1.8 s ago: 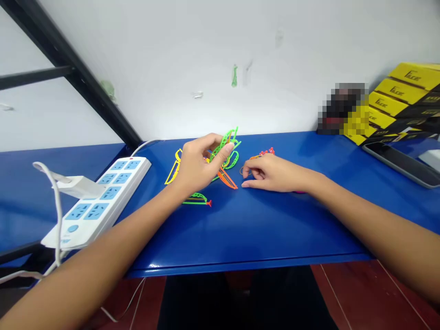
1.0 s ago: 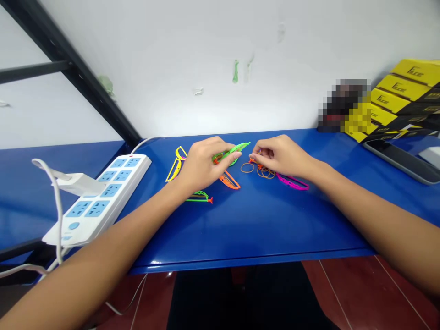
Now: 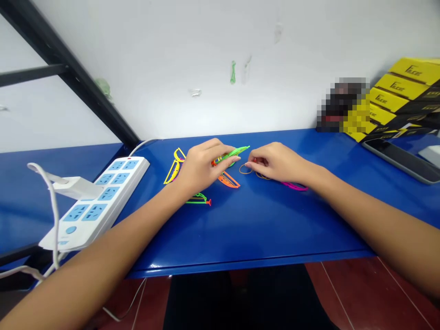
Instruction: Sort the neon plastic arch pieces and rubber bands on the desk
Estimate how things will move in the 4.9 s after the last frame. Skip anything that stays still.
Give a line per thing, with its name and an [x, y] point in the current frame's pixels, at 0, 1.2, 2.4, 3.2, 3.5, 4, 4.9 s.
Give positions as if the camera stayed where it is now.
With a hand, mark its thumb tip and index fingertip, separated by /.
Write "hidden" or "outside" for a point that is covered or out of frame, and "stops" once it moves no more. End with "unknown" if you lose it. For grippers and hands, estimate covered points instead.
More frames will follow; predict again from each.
bunch of green plastic arches: [232, 154] [234, 151] [235, 163] stops
orange plastic arch: [229, 181] [232, 180] [237, 195] stops
left hand: [239, 159]/[238, 154] [242, 161]/[237, 152] [241, 172]/[236, 171] [240, 176]/[232, 179] stops
right hand: [247, 166]/[251, 170] [244, 168]/[240, 166] [250, 157]/[249, 163] [244, 167]/[247, 173] [244, 168]/[249, 174] [245, 170]/[246, 174] [245, 175]/[246, 179]

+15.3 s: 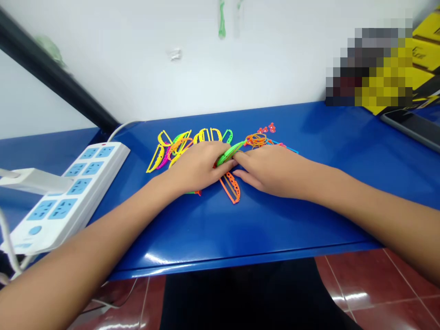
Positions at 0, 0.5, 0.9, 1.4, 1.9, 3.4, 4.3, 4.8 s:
bunch of green plastic arches: [230, 153] [229, 154] [230, 154] [232, 155] [231, 154] [218, 133] [217, 130] [219, 133]
tan rubber band: hidden hidden hidden hidden hidden [239, 152] [230, 134] hidden
left hand: [234, 162]/[225, 167] [234, 162]/[226, 168] [234, 162]/[225, 168] [234, 163]/[224, 170] [233, 162]/[225, 169] [233, 142]/[227, 145] [231, 137]/[227, 118] [228, 138]/[232, 126]
right hand: [238, 171]/[241, 169] [238, 172]/[241, 170] [240, 172]/[242, 171] [244, 173]/[244, 172] [238, 170]/[242, 169] [240, 145]/[244, 148] [236, 136]/[224, 138] [242, 126]/[238, 138]

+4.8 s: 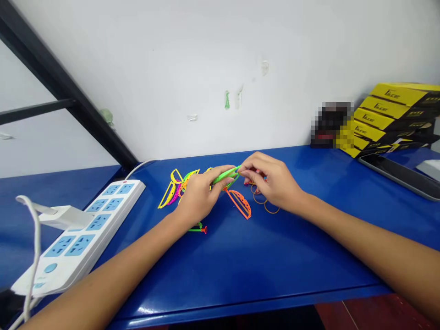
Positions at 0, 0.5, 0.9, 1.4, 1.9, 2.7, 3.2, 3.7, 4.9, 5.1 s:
bunch of green plastic arches: [225, 175] [225, 175] [222, 172] [218, 167] [209, 163] [224, 178] [227, 180] [224, 170] [219, 177] [221, 179]
green plastic arch: hidden hidden [233, 181] [232, 175] [226, 172] [233, 187] [233, 200] [229, 188] [232, 186] [233, 188]
left hand: [233, 179]/[236, 168] [232, 179]/[232, 183] [231, 177]/[231, 182] [230, 172]/[228, 177] [229, 164]/[222, 174] [232, 180]/[230, 183] [240, 180]/[231, 196] [235, 171]/[227, 189] [235, 176]/[231, 187] [236, 178]/[232, 188]
right hand: [244, 170]/[241, 179] [236, 178]/[235, 171] [240, 173]/[233, 165] [236, 180]/[229, 163] [235, 183]/[226, 171] [252, 171]/[234, 166] [236, 176]/[234, 174] [238, 179]/[241, 182] [247, 178]/[248, 181] [243, 167]/[244, 170]

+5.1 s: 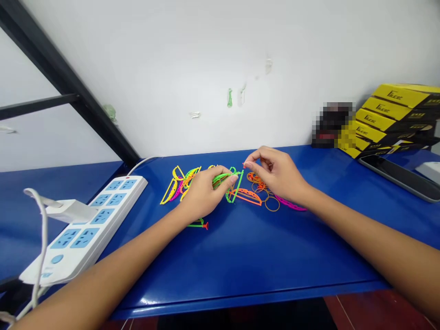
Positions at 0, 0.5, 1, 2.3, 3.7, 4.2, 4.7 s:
bunch of green plastic arches: [223, 177] [222, 177] [221, 175] [225, 171] [233, 183] stops
green plastic arch: [234, 186] [234, 186] [232, 185] [236, 160] stops
small red plastic peg: [244, 165] [242, 167] [241, 166] [241, 150] stops
small red plastic peg: hidden hidden hidden hidden [249, 163] [240, 169] [240, 170]
left hand: [238, 176]/[233, 185] [238, 176]/[233, 185] [236, 174]/[233, 183] [228, 170]/[229, 181] [242, 184]/[238, 190] stops
right hand: [245, 165]/[245, 168] [245, 166]/[245, 169] [244, 168]/[245, 171] [253, 157]/[247, 157] [250, 164]/[253, 165] [238, 170]/[238, 167] [236, 174]/[239, 172]

